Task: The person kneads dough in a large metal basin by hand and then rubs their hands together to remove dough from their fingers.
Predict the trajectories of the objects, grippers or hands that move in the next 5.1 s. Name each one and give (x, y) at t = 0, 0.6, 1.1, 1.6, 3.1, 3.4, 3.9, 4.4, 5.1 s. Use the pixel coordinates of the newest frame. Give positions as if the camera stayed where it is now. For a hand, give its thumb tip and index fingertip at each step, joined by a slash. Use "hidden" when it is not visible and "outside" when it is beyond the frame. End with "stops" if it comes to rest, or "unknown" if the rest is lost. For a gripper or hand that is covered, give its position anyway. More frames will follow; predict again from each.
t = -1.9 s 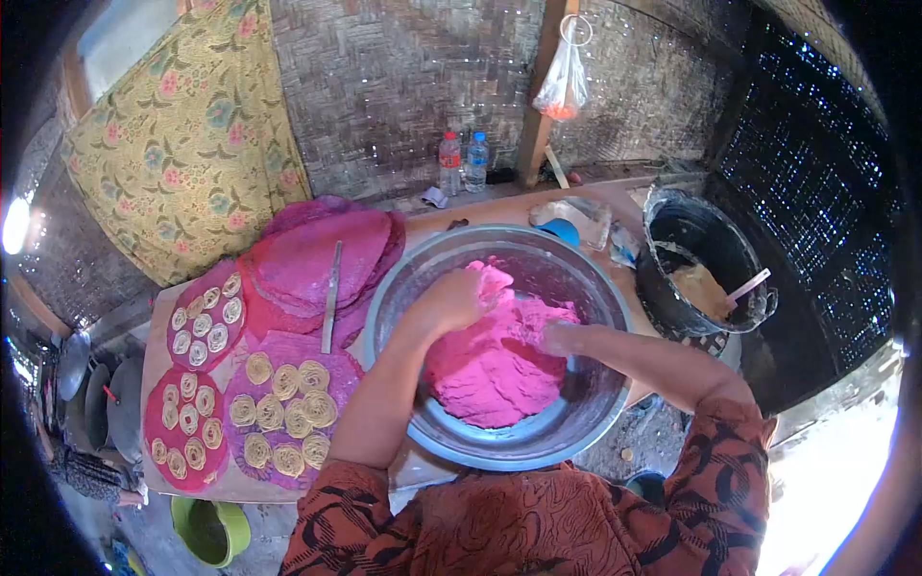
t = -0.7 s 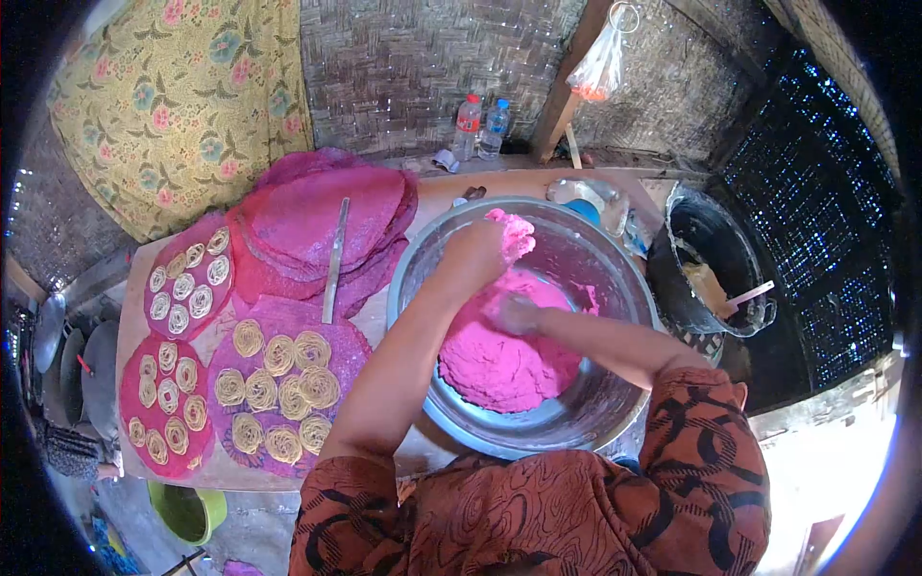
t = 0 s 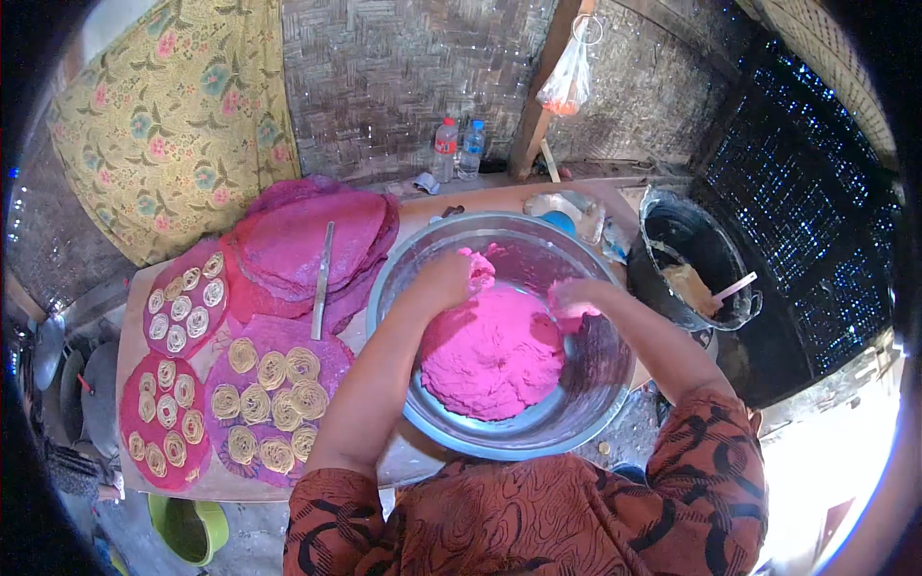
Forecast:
pink dough: (491, 353) (516, 356) (506, 364) stops
left hand: (485, 285)/(484, 272) (501, 308)/(500, 296) (542, 239)/(565, 230) (562, 260)/(560, 242) (537, 263)/(538, 242) (538, 238)/(535, 212) (474, 216)/(486, 205) (544, 237)/(536, 206) (492, 232)/(493, 215)
right hand: (554, 317)/(563, 316) (541, 351)/(541, 346) (728, 199)/(645, 148) (671, 234)/(584, 168) (650, 214)/(557, 182) (615, 228)/(540, 192) (622, 248)/(549, 195) (593, 221)/(516, 214) (510, 292)/(503, 233)

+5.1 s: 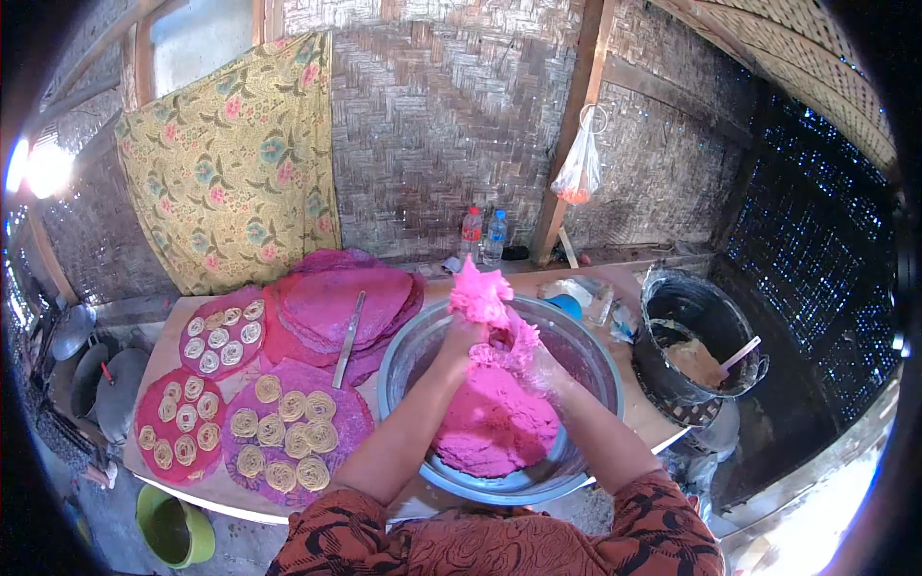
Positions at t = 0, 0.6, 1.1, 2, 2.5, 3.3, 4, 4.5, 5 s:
left hand: (485, 306)/(489, 292) (509, 334)/(512, 311) (521, 351)/(524, 322) (495, 318)/(497, 289) (456, 278)/(463, 267) (463, 286)/(503, 255) (483, 294)/(543, 265) (477, 288)/(545, 271) (429, 269)/(484, 253)
right hand: (485, 349)/(488, 305) (509, 333)/(496, 319) (516, 322)/(510, 304) (542, 302)/(537, 292) (537, 394)/(529, 373) (500, 340)/(487, 321) (540, 326)/(523, 302) (549, 325)/(547, 307) (580, 265)/(580, 254)

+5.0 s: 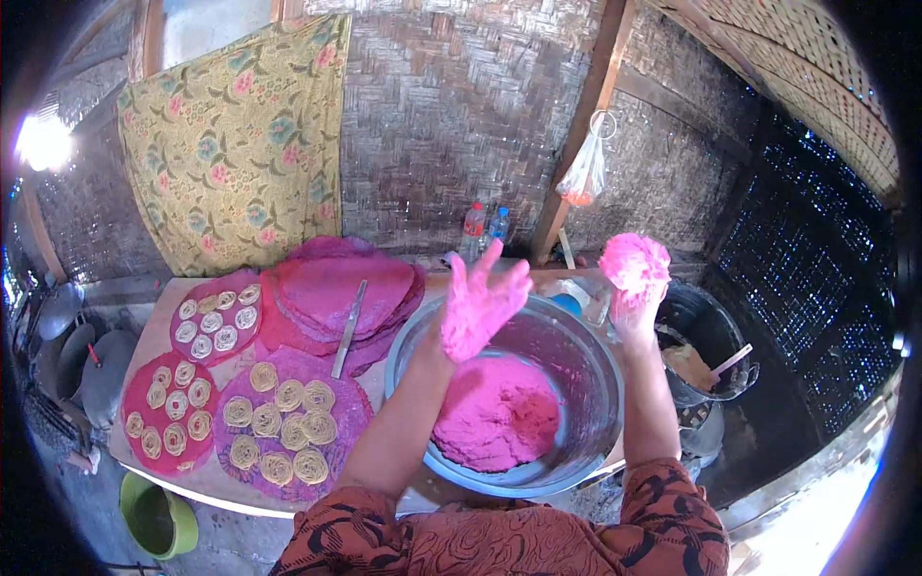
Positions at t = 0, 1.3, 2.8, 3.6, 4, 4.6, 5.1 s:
left hand: (456, 259)/(509, 247) (565, 348)/(566, 316) (564, 337)/(558, 299) (525, 323)/(519, 276) (515, 347)/(532, 311) (542, 367)/(561, 304) (511, 336)/(529, 283)
right hand: (604, 264)/(604, 253) (533, 353)/(543, 310) (548, 314)/(570, 276) (524, 342)/(519, 325) (536, 339)/(528, 333) (558, 317)/(551, 307) (522, 386)/(520, 364)

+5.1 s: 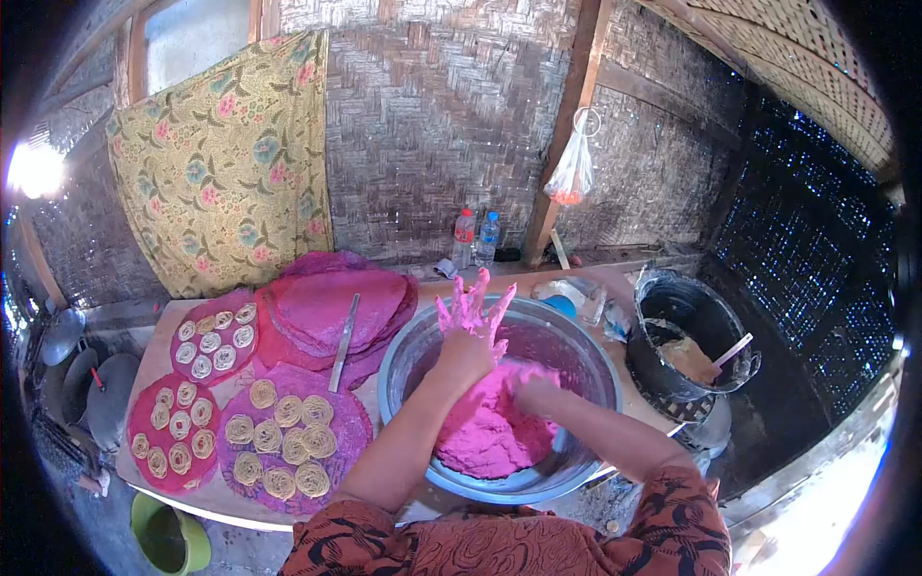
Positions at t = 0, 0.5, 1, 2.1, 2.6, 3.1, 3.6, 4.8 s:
right hand: (515, 391)/(512, 369) (515, 412)/(513, 397) (524, 355)/(522, 319) (514, 342)/(499, 320) (500, 368)/(483, 343) (504, 370)/(485, 355) (510, 361)/(500, 338) (606, 292)/(535, 285)

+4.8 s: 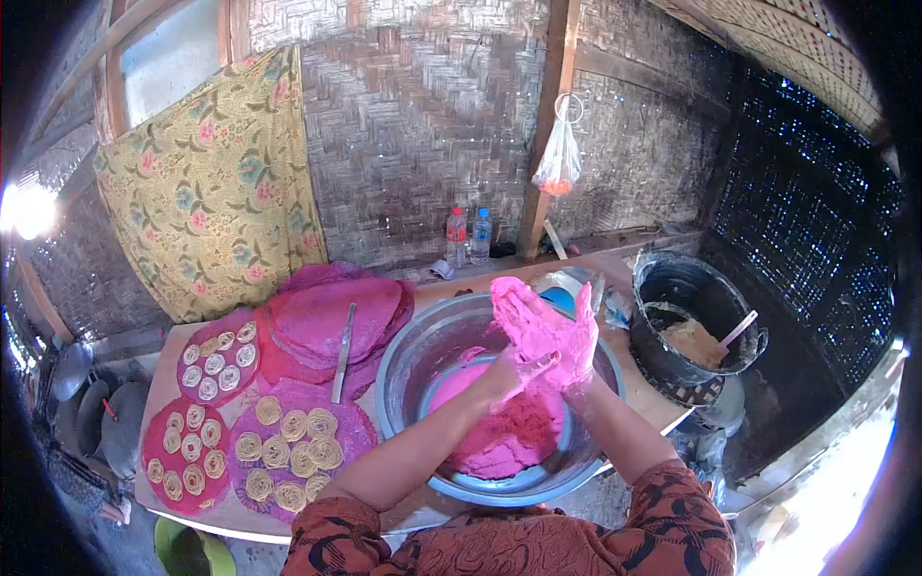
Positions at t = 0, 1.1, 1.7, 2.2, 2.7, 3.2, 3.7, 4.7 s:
left hand: (553, 355)/(547, 336) (538, 336)/(546, 325) (522, 318)/(521, 300) (489, 307)/(495, 294) (521, 317)/(512, 292) (457, 295)/(453, 278) (511, 310)/(490, 277) (521, 320)/(523, 288)
right hand: (594, 284)/(519, 282) (583, 338)/(551, 282) (604, 298)/(527, 278) (581, 304)/(509, 293) (581, 298)/(507, 289) (497, 351)/(497, 299) (550, 309)/(490, 309) (562, 295)/(482, 307)

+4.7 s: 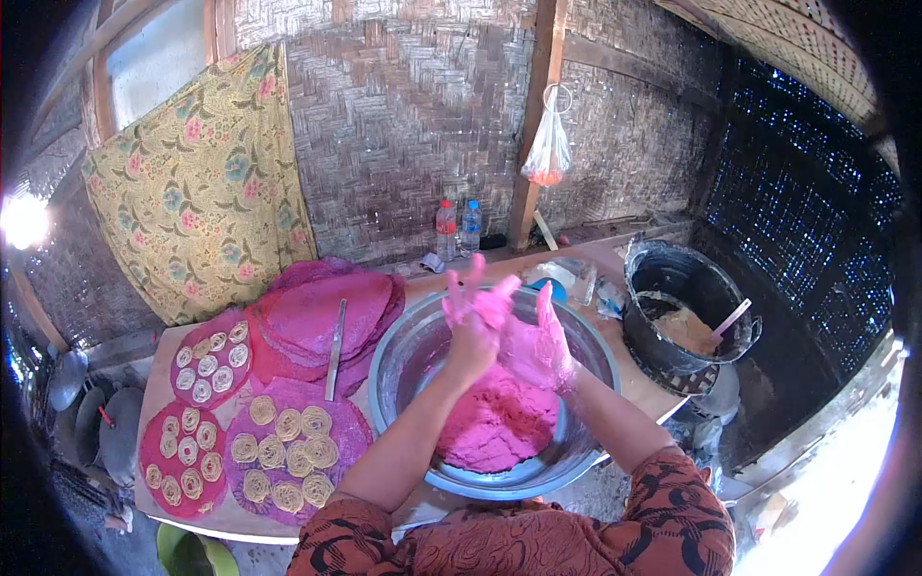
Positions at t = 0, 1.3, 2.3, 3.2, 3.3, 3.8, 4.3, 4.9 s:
left hand: (513, 312)/(514, 279) (521, 323)/(528, 298) (464, 305)/(466, 281) (455, 293)/(450, 273) (459, 291)/(446, 267) (533, 339)/(528, 301) (484, 305)/(488, 288) (494, 307)/(495, 286)
right hand: (554, 285)/(473, 299) (494, 338)/(486, 327) (544, 291)/(537, 286) (526, 377)/(512, 359) (513, 357)/(505, 319) (534, 285)/(484, 272) (480, 303)/(527, 242) (477, 329)/(470, 274)

